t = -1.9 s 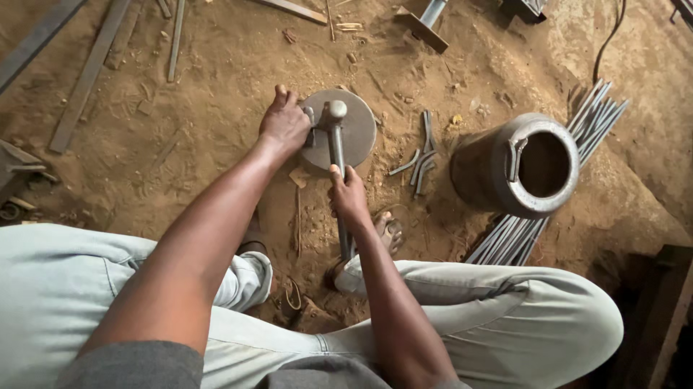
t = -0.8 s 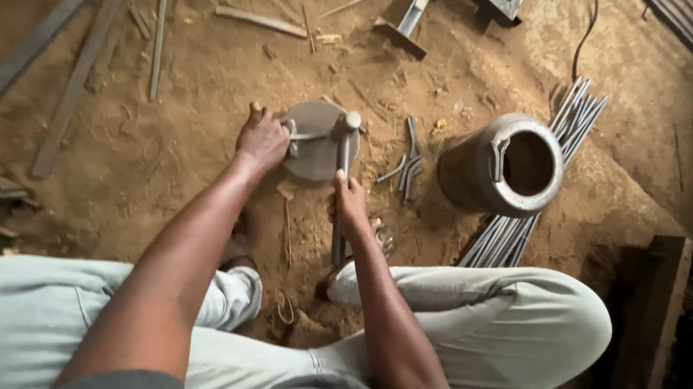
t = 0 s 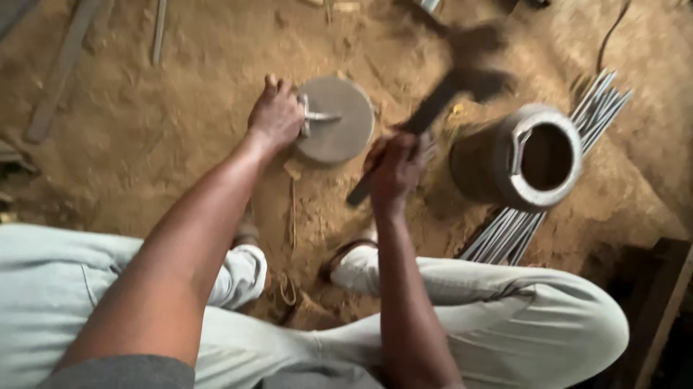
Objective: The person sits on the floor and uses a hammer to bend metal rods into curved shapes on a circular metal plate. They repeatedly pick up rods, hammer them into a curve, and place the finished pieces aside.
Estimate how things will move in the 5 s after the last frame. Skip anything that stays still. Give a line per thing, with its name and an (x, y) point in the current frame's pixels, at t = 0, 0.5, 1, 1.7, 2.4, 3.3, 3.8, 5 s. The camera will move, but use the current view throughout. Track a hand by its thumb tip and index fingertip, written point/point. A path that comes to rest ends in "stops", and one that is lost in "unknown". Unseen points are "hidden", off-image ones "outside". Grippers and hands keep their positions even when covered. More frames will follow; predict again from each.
metal-handled hammer: (429, 112) (421, 115) (385, 130) (417, 111) (366, 154) (342, 149) (337, 151) (336, 147)
left hand: (294, 114)/(291, 110) (296, 113)/(292, 103) (293, 120)/(287, 115) (298, 115)/(293, 107) (292, 125)/(285, 132) (295, 113)/(286, 111) (296, 113)/(292, 111) (301, 116)/(296, 112)
right hand: (403, 143)/(393, 142) (406, 141)/(395, 149) (376, 145)/(367, 162) (400, 141)/(388, 151) (358, 163)/(358, 181) (337, 157)/(336, 173) stops

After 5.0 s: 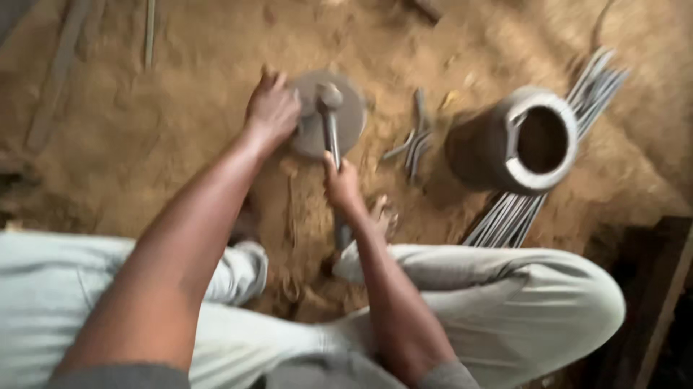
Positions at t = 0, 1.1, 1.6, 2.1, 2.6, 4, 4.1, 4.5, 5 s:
metal-handled hammer: (332, 144) (420, 112) (354, 156) (379, 137) (350, 142) (338, 147) stops
curved square metal rod: (305, 110) (309, 120) (306, 133) (327, 128) (324, 120) (316, 103) (319, 110) (326, 125) (325, 124)
left hand: (297, 113)/(292, 109) (293, 132)/(282, 117) (300, 134)/(297, 123) (318, 139)/(313, 138) (323, 135)/(316, 131) (319, 117)/(323, 103) (322, 115)/(326, 105) (321, 125)/(333, 122) (317, 115)/(334, 110)
right hand: (329, 156)/(331, 173) (391, 142)/(376, 149) (351, 156)/(346, 173) (373, 151)/(362, 166) (353, 151)/(351, 166) (404, 168)/(413, 162) (398, 172)/(406, 165) (396, 172)/(415, 163) (385, 176)/(406, 161)

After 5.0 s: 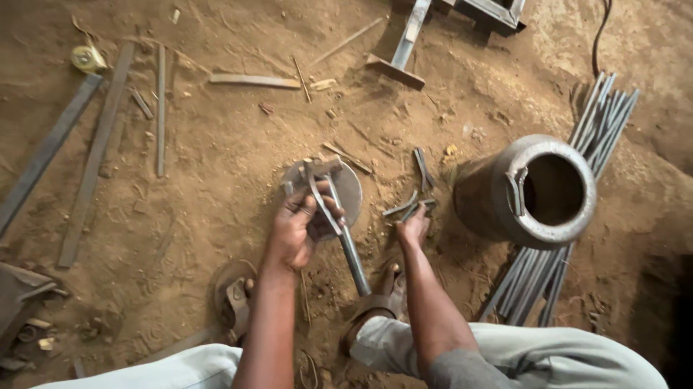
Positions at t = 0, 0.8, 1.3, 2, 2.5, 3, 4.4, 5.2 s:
curved square metal rod: (321, 201) (313, 179) (314, 181) (323, 184) (326, 196) (309, 287) (315, 274) (316, 276)
curved square metal rod: (404, 206) (404, 206) (401, 199) (397, 189) (342, 251) (305, 317) (334, 243) (339, 245)
left hand: (310, 194)/(327, 186) (308, 177)/(320, 169) (308, 177)/(320, 171) (324, 179)/(332, 170) (330, 200)/(339, 183) (287, 286)/(303, 270) (287, 267)/(314, 252) (286, 265)/(307, 255)
right hand: (401, 219)/(420, 200) (401, 217)/(420, 212) (394, 198)/(404, 209) (388, 190)/(389, 183) (350, 227)/(361, 209) (347, 292)/(359, 268) (351, 294)/(369, 274) (349, 298)/(368, 277)

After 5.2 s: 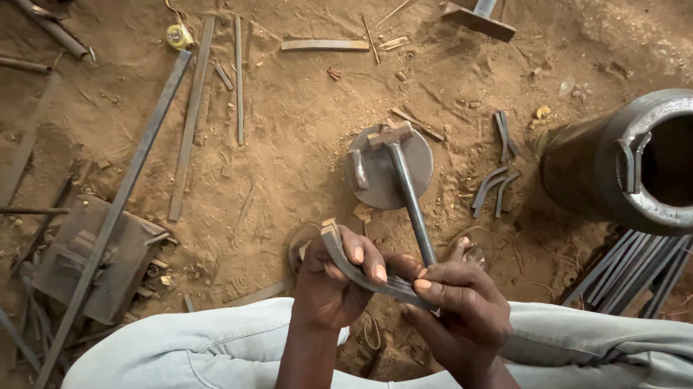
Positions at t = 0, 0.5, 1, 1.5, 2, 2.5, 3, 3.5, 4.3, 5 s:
curved square metal rod: (365, 280) (358, 282) (352, 282) (359, 284) (359, 283) (362, 266) (354, 222) (355, 228) (355, 227) (352, 210)
curved square metal rod: (372, 276) (367, 276) (364, 275) (371, 278) (372, 276) (373, 264) (364, 218) (366, 222) (462, 187) (484, 181)
left hand: (332, 268)/(356, 257) (320, 254)/(344, 264) (316, 266)/(339, 267) (313, 234)/(345, 261) (321, 258)/(345, 265) (328, 248)/(353, 243) (329, 206)/(353, 207) (341, 214)/(355, 210) (357, 205)/(358, 205) (349, 219)/(346, 209)
right hand: (402, 303)/(423, 286) (397, 313)/(427, 282) (403, 307)/(428, 289) (408, 305)/(436, 293) (408, 303)/(434, 291) (400, 291)/(416, 274) (383, 260)/(386, 250) (387, 257)/(386, 246) (455, 183)/(455, 191) (350, 198)/(346, 192)

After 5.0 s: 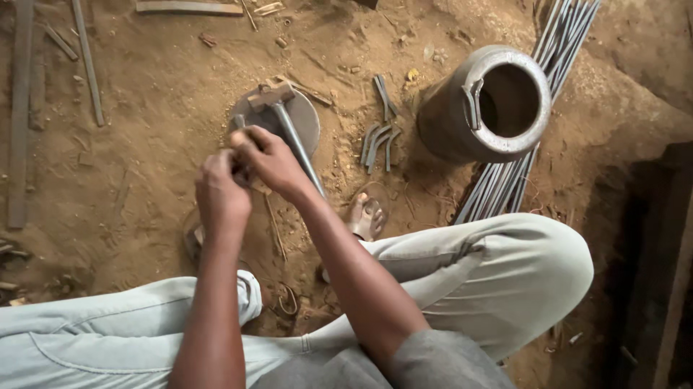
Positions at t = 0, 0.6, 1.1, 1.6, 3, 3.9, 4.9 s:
metal-handled hammer: (293, 140) (293, 140) (288, 138) (297, 143) (290, 135) (302, 120) (321, 85)
curved square metal rod: (240, 155) (248, 141) (237, 130) (249, 128) (242, 126) (269, 140) (274, 125)
left hand: (239, 165)/(234, 155) (221, 139)/(222, 143) (225, 123)/(232, 132) (237, 119)/(239, 125) (236, 125)/(229, 126) (281, 156)/(270, 163) (273, 145)/(275, 146)
right hand: (236, 139)/(232, 137) (279, 130)/(279, 122) (290, 158)/(315, 143) (288, 166)/(296, 168) (286, 162)/(290, 164) (308, 155)/(309, 161) (320, 120)/(320, 120)

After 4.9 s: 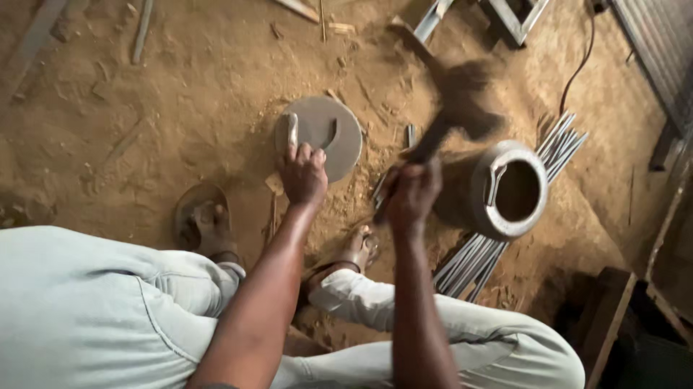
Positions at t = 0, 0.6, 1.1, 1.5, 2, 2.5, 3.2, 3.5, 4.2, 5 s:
metal-handled hammer: (430, 140) (449, 129) (377, 144) (384, 148) (369, 161) (366, 167) (372, 163) (370, 165) (369, 160) (443, 125)
right hand: (412, 167)/(402, 164) (427, 148)/(412, 155) (372, 160)/(371, 175) (377, 167)/(369, 175) (364, 171)/(362, 185) (364, 175)/(359, 192) (371, 172)/(363, 188) (369, 174)/(360, 189) (367, 173)/(361, 186) (414, 154)/(400, 160)

